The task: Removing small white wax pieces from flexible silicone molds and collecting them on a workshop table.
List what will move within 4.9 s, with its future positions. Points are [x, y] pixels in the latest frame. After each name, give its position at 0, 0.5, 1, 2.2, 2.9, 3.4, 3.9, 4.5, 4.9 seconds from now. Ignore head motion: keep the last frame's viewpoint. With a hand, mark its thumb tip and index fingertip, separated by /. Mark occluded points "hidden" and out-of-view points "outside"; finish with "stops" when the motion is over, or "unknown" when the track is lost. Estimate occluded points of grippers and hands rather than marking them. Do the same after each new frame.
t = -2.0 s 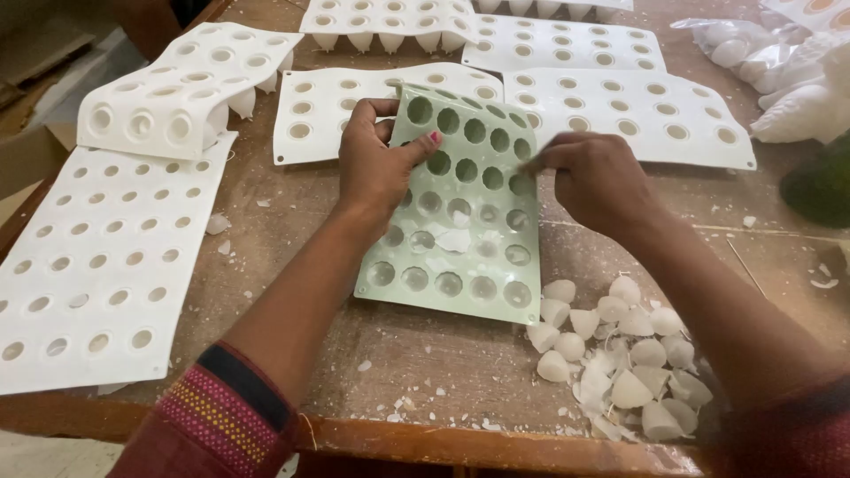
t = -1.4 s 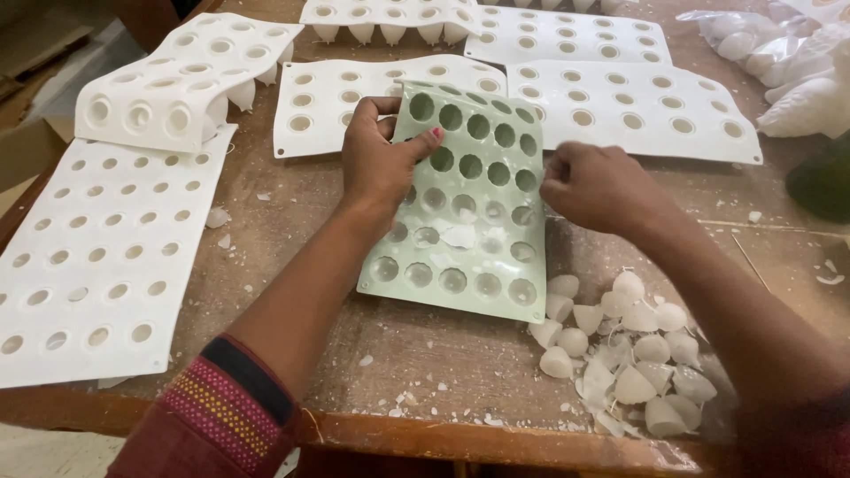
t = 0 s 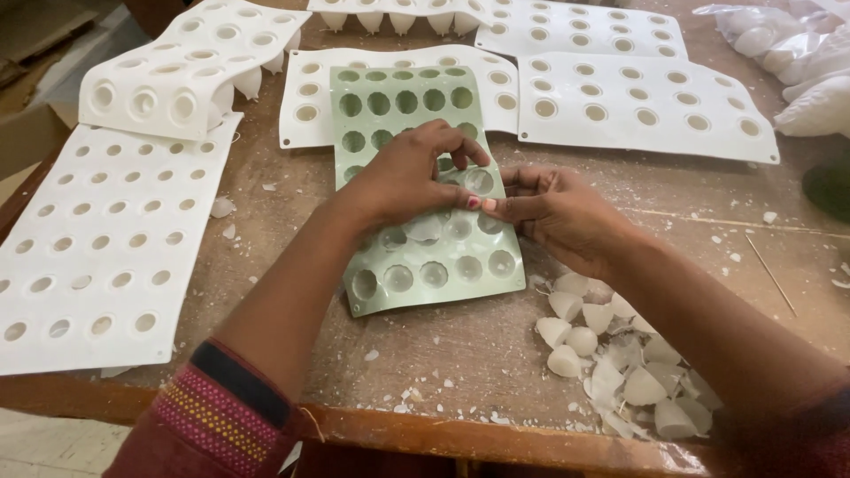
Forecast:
green silicone mold: [422, 190] [426, 191] [431, 193] [425, 192] [430, 187] [437, 193] stops
white wax cone: [478, 181] [482, 186] [486, 192] [495, 320] stops
white wax cone: hidden hidden hidden hidden hidden [473, 207] [468, 197] [475, 198] [514, 233]
left hand: [481, 217]/[480, 168] [480, 226]/[483, 165] [494, 224]/[488, 178] [455, 164]/[443, 158] [493, 239]/[501, 161] [461, 232]/[466, 176] [468, 239]/[476, 182] [478, 225]/[476, 176] [513, 260]/[530, 222]
right hand: [491, 204]/[481, 192] [501, 194]/[497, 187] [506, 193]/[501, 176] [491, 190]/[485, 193] [510, 188]/[499, 183] [487, 208]/[484, 212] [492, 209]/[488, 191] [497, 195]/[488, 178] [509, 179]/[487, 186]

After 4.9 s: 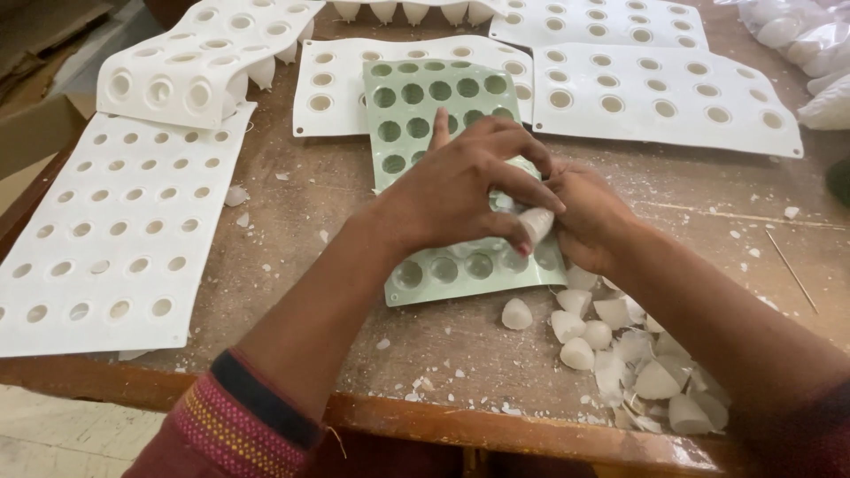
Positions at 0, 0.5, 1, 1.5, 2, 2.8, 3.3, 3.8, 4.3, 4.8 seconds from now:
green silicone mold: [460, 182] [462, 180] [473, 177] [475, 168] [476, 169] [476, 166] [476, 167] [481, 163] stops
white wax cone: [535, 223] [584, 277] [584, 277] [584, 277] [584, 277] hidden hidden hidden hidden hidden
white wax cone: hidden [473, 183] [473, 183] [473, 183] [486, 167] [489, 163] [495, 176] [591, 279] stops
white wax cone: hidden hidden hidden hidden hidden hidden hidden [455, 162] [471, 157] [476, 156]
left hand: [532, 251]/[550, 213] [420, 147]/[376, 170] [452, 147]/[429, 154] [470, 165]/[462, 169] [468, 157]/[464, 163] [471, 155]/[471, 160] [467, 150]/[465, 161] [461, 131]/[459, 150] [477, 124]/[480, 143] [466, 127]/[475, 133]
right hand: [528, 169]/[504, 177] [506, 176]/[497, 184] [506, 181]/[511, 182] [507, 176]/[513, 161] [498, 189]/[495, 152] [507, 178]/[507, 150] [497, 188]/[479, 168] [568, 148]/[561, 171] [509, 153]/[502, 126] [480, 185]/[491, 136]

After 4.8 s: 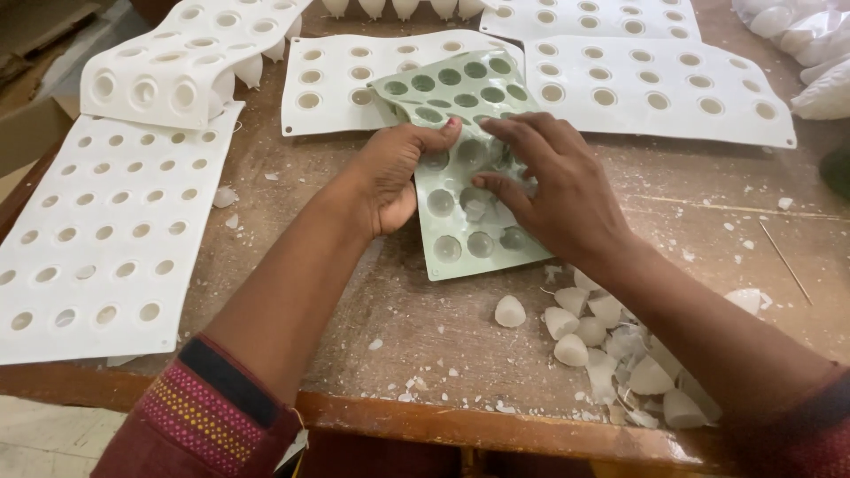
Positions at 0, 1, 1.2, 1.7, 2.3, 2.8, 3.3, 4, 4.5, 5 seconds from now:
green silicone mold: [478, 162] [476, 159] [479, 156] [486, 153] [479, 147] [484, 145] [481, 145] [487, 154] [492, 156] [496, 145]
white wax cone: [470, 154] [485, 166] [492, 208] [536, 300] stops
white wax cone: hidden hidden hidden hidden [439, 156] [440, 148] [447, 145] [454, 164] [443, 171] [440, 259]
left hand: [459, 124]/[468, 131] [457, 129]/[459, 138] [452, 123]/[452, 131] [450, 143]/[447, 138] [449, 138]/[451, 144] [435, 120]/[435, 128] [435, 112]/[439, 126] [449, 142]/[456, 144] [444, 147]/[455, 147] [435, 135]/[433, 142]
right hand: [474, 183]/[484, 133] [494, 176]/[480, 136] [486, 181]/[463, 170] [509, 176]/[527, 210] [492, 187]/[478, 157] [456, 198]/[462, 161] [457, 204]/[465, 165] [453, 199]/[463, 149] [448, 204]/[443, 148] [461, 267]/[449, 243]

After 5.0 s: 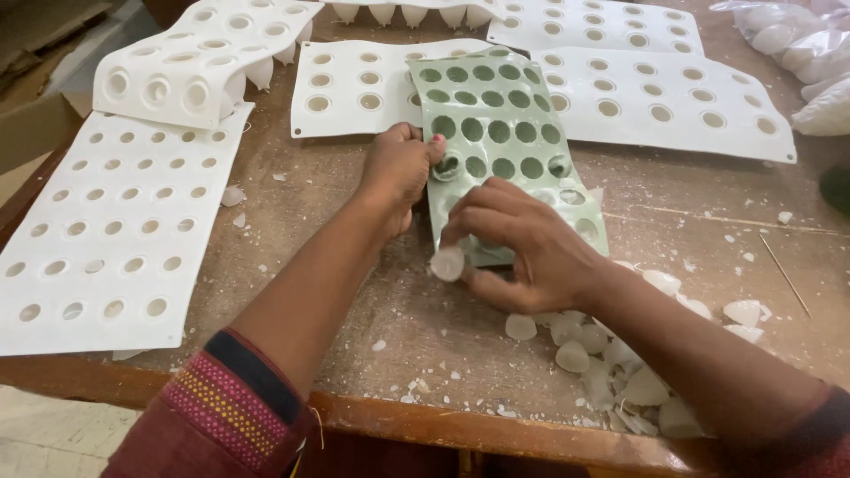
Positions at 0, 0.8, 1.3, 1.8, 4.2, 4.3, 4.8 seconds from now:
green silicone mold: [505, 153] [488, 153] stops
white wax cone: [448, 263] [444, 296] stops
white wax cone: hidden [438, 200] [449, 177] [450, 173] hidden hidden hidden
left hand: [445, 142]/[442, 148] [439, 173]/[424, 185] [454, 144]/[431, 155] [453, 141]/[443, 149] [451, 148]/[460, 161] [451, 145]/[458, 160] [446, 174]/[448, 172]
right hand: [469, 271]/[458, 247] [485, 212]/[476, 193] [456, 216]/[470, 175] [459, 214]/[471, 176] unknown

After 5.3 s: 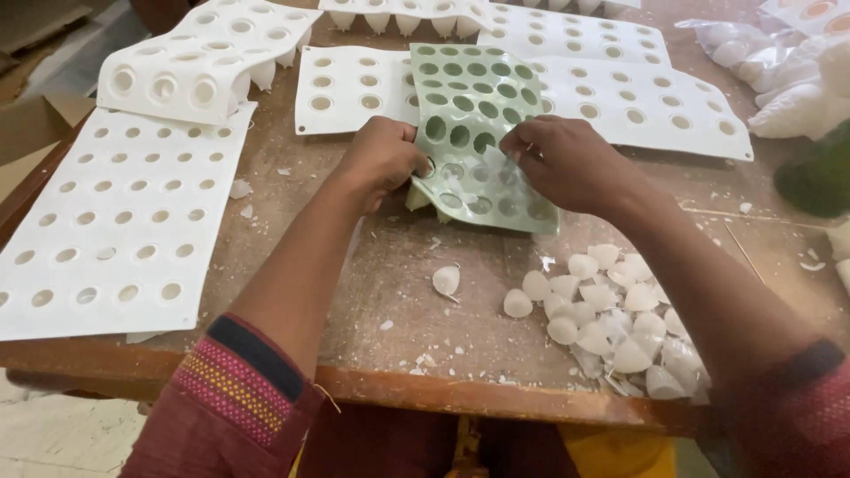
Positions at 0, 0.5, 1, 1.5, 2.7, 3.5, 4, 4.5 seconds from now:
white wax cone: hidden [452, 164] [452, 164] [450, 155] [504, 163] [491, 190] stops
left hand: [430, 169]/[436, 160] [436, 157]/[431, 158] [453, 133]/[445, 135] [456, 128]/[449, 142] [451, 137]/[448, 153] [471, 157]/[469, 146] [473, 151]/[466, 158] [464, 154]/[461, 161]
right hand: [519, 152]/[509, 148] [530, 174]/[497, 182] [498, 177]/[464, 188] [491, 169]/[478, 160] [513, 179]/[498, 159] [498, 188]/[498, 150] [494, 184]/[489, 149] [486, 179]/[492, 140]

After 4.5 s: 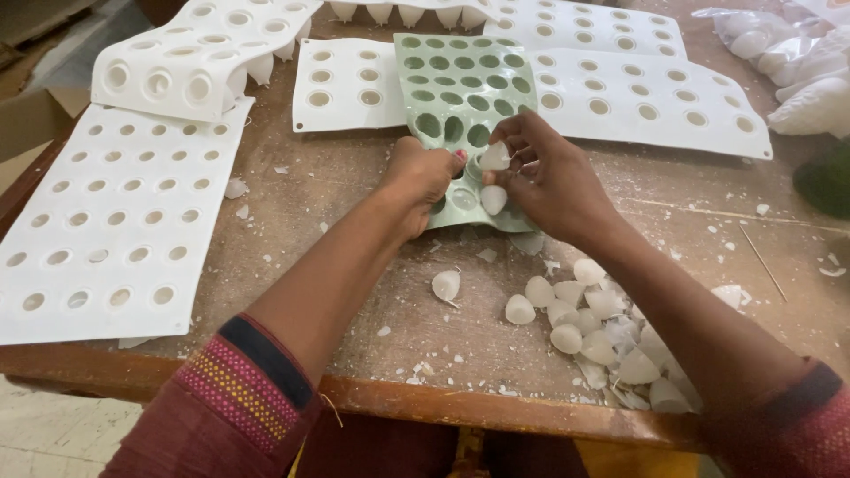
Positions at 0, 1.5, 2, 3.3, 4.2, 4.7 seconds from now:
green silicone mold: [471, 133] [477, 133] [488, 140] [449, 132] [451, 131] [457, 131]
white wax cone: hidden [534, 170] [534, 170] [504, 165] [505, 168] [510, 163]
left hand: [466, 155]/[462, 162] [480, 178]/[401, 140] [484, 149]/[425, 96] [522, 211]/[528, 119] [524, 207]/[524, 118] [526, 214]/[523, 111]
right hand: [489, 181]/[495, 141] [531, 132]/[526, 160] [530, 147]/[534, 141] [522, 151]/[509, 158] [519, 139]/[501, 151] [528, 136]/[509, 153]

